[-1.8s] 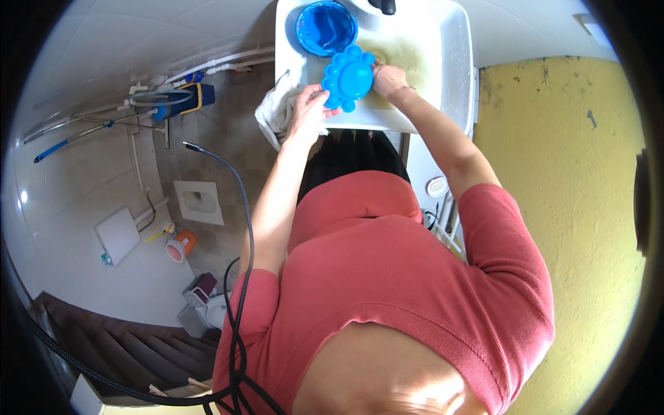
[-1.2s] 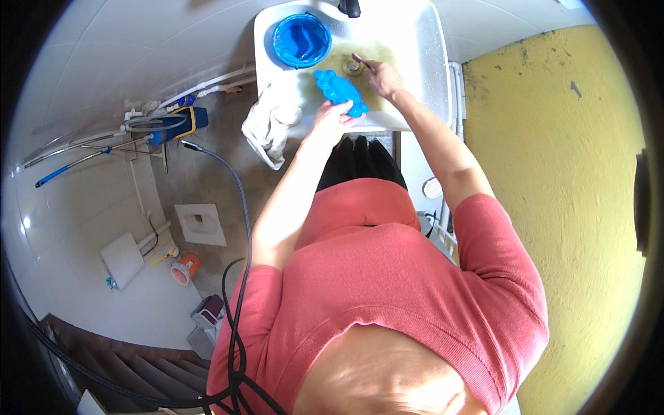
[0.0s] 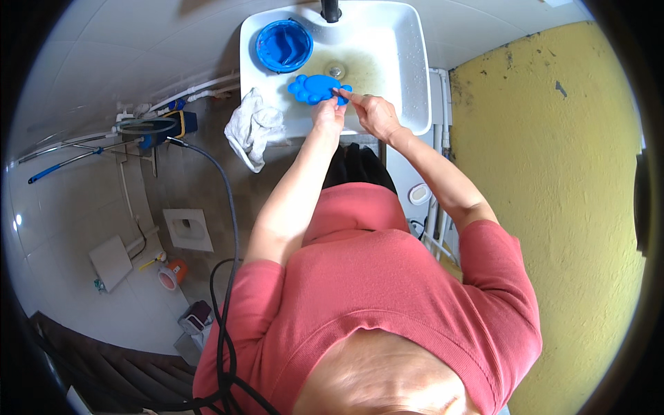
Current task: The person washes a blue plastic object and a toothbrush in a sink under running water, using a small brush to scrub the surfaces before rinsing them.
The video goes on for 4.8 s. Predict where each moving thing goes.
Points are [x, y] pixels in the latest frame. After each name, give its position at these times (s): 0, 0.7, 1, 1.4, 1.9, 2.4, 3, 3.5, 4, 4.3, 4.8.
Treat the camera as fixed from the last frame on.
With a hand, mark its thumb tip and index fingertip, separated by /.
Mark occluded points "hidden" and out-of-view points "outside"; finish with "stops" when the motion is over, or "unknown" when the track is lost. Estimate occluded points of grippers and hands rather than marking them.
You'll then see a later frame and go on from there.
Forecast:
blue plastic soap dish: [319, 89] [345, 78] [341, 74] [342, 77] [352, 75] [337, 73] [362, 61] [331, 80] [334, 97] [344, 95] [339, 92]
dark red toothbrush: [350, 94] [392, 88] [388, 84] [387, 83] [394, 71] [390, 22] [382, 84] [360, 92] [360, 99] [374, 85] [369, 94]
left hand: [339, 97]/[334, 87] [320, 97]/[305, 66] [321, 88]/[316, 76] [319, 83]/[322, 78] [334, 90]/[335, 85] [340, 86]/[341, 81] [359, 65]/[360, 67] [353, 90]/[351, 91] [334, 90]/[330, 93] [337, 87]/[333, 87] [343, 87]/[336, 85]
right hand: [365, 101]/[353, 87] [379, 79]/[375, 75] [376, 76]/[371, 71] [376, 74]/[371, 68] [382, 64]/[378, 58] outside [377, 71]/[374, 72] [354, 85]/[352, 88] [350, 91]/[354, 98] [366, 85]/[366, 89] [364, 96]/[359, 91]

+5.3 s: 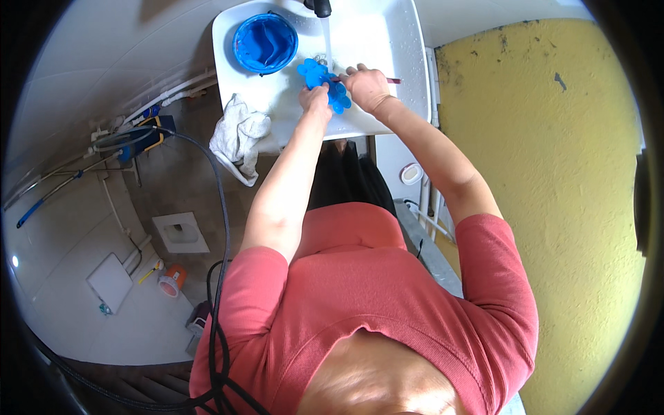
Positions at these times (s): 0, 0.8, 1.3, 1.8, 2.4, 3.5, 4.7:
blue plastic soap dish: [324, 85] [329, 87] [332, 93] [330, 67] [324, 66] [320, 61] [306, 64]
dark red toothbrush: [365, 80] [361, 83] [342, 82] [358, 93] stops
left hand: [326, 82]/[320, 77] [333, 85]/[325, 78] [332, 90]/[323, 81] [324, 56]/[324, 54] [320, 55]/[320, 51] [314, 48]/[314, 41] [307, 50]/[308, 46]
right hand: [353, 86]/[348, 82] [349, 81]/[342, 76] [344, 86]/[337, 82] [367, 14]/[368, 3] [344, 49]/[338, 46] [324, 39]/[326, 38] [318, 45]/[325, 45]

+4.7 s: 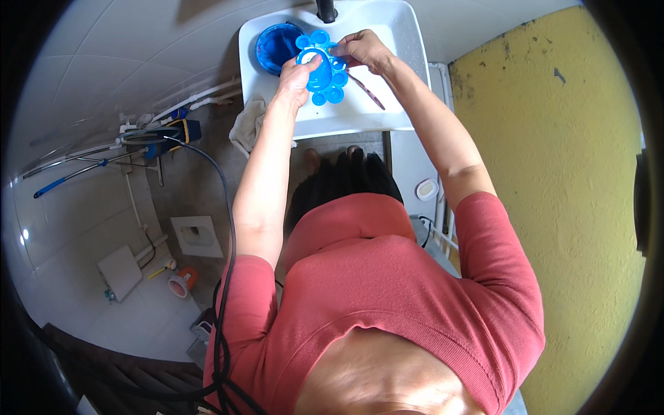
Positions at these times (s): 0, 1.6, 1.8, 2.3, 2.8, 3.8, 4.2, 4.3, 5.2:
blue plastic soap dish: [322, 67] [327, 84] [330, 90] [333, 92] [332, 80] [347, 83] [346, 85] [343, 86] [340, 90]
left hand: [322, 55]/[323, 52] [325, 75]/[322, 68] [322, 76]/[320, 75] [318, 77]/[321, 80] [317, 65]/[321, 66] [330, 65]/[339, 67] [330, 67]/[338, 72] [327, 69]/[336, 74] [321, 75]/[331, 77]
right hand: [332, 50]/[338, 51] [346, 51]/[347, 48] [357, 48]/[351, 50] [358, 4]/outside [331, 46]/[337, 50] [350, 72]/[353, 71] [349, 73]/[349, 74] [348, 74]/[349, 76] [355, 79]/[354, 81]

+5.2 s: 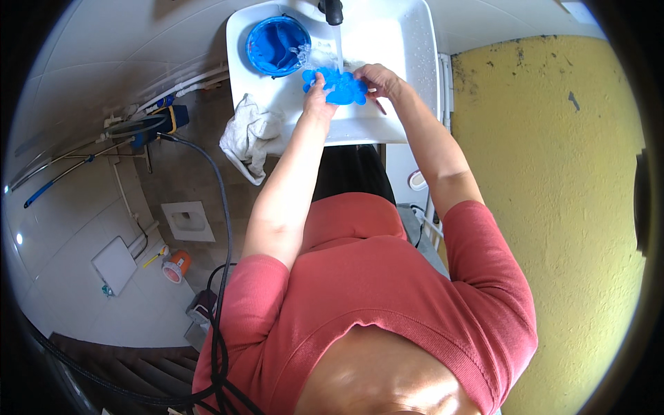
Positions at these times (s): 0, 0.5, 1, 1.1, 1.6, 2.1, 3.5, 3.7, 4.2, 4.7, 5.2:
blue plastic soap dish: [336, 86] [336, 88] [342, 94] [340, 93] [332, 90] [339, 91] [351, 84] [359, 81] [355, 83] [339, 80] [338, 81]
left hand: [317, 70]/[327, 71] [316, 75]/[321, 76] [323, 83]/[321, 81] [322, 83]/[321, 82] [326, 92]/[318, 85] [327, 87]/[326, 84] [329, 56]/[334, 65] [334, 56]/[342, 63] [347, 73]/[343, 70] [323, 71]/[326, 66] [320, 66]/[323, 76]
right hand: [353, 76]/[352, 77] [344, 76]/[345, 75] [339, 79]/[341, 74] [339, 79]/[340, 73] [341, 60]/[344, 61] [336, 80]/[343, 72] [338, 68]/[355, 55] [354, 59]/[363, 51] outside [351, 67]/[345, 64] [350, 69]/[348, 62]

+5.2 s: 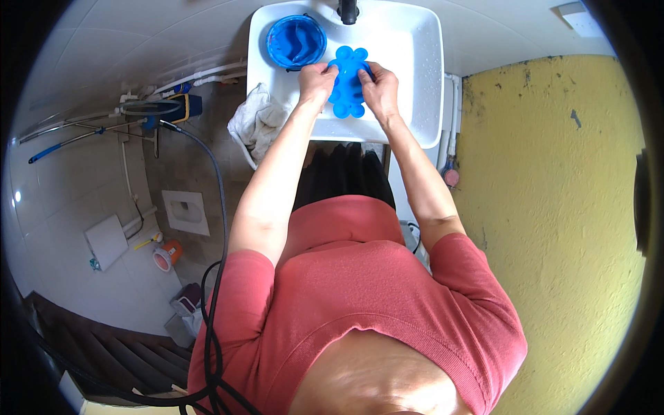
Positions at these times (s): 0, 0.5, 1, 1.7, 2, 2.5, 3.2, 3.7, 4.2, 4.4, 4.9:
blue plastic soap dish: [350, 82] [351, 76] [350, 76] [351, 80] [352, 82] [356, 83] [358, 86] [355, 78] [355, 65] [360, 71] [356, 78]
left hand: [335, 67]/[336, 76] [342, 67]/[342, 61] [343, 71]/[340, 58] [345, 75]/[331, 66] [344, 72]/[332, 63] [337, 75]/[339, 69] [352, 84]/[351, 78] [344, 73]/[347, 67] [359, 84]/[357, 64] [355, 76]/[359, 65] [348, 72]/[347, 66]
right hand: [363, 71]/[362, 66] [365, 66]/[362, 60] [364, 63]/[361, 59] [364, 69]/[362, 62] [366, 72]/[363, 64] [371, 70]/[368, 63] [374, 76]/[370, 79] outside [358, 79]/[347, 71] [370, 90]/[359, 81] [373, 66]/[369, 68]

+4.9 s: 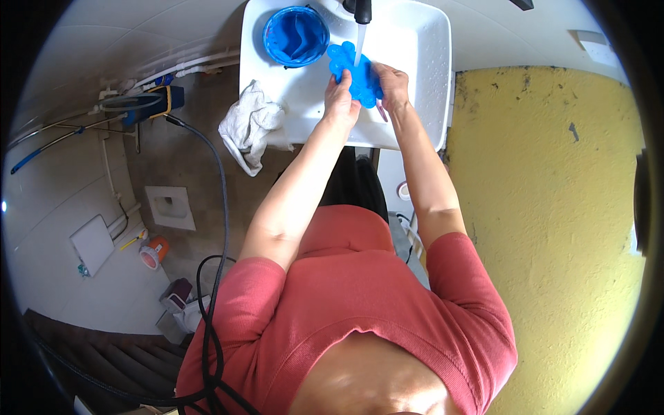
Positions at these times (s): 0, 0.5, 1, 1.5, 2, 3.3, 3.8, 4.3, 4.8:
blue plastic soap dish: [356, 75] [352, 70] [349, 66] [342, 58] [372, 72] [341, 76] [340, 71] [341, 70] [374, 81]
dark red toothbrush: [382, 111] [382, 111] [382, 111] hidden hidden [354, 93] [378, 93] [368, 101] [403, 100]
left hand: [349, 69]/[347, 61] [349, 67]/[344, 57] [350, 67]/[345, 53] [346, 60]/[334, 43] [364, 73]/[362, 73] [350, 95]/[353, 70] [322, 67]/[345, 65] [336, 65]/[346, 66] [348, 94]/[346, 69]
right hand: [375, 64]/[370, 65] [370, 59]/[367, 60] [364, 68]/[364, 62] [368, 73]/[366, 71] [387, 84]/[391, 85] [372, 98]/[360, 85] [383, 105]/[372, 92] [378, 109]/[369, 95] [385, 89]/[388, 96]

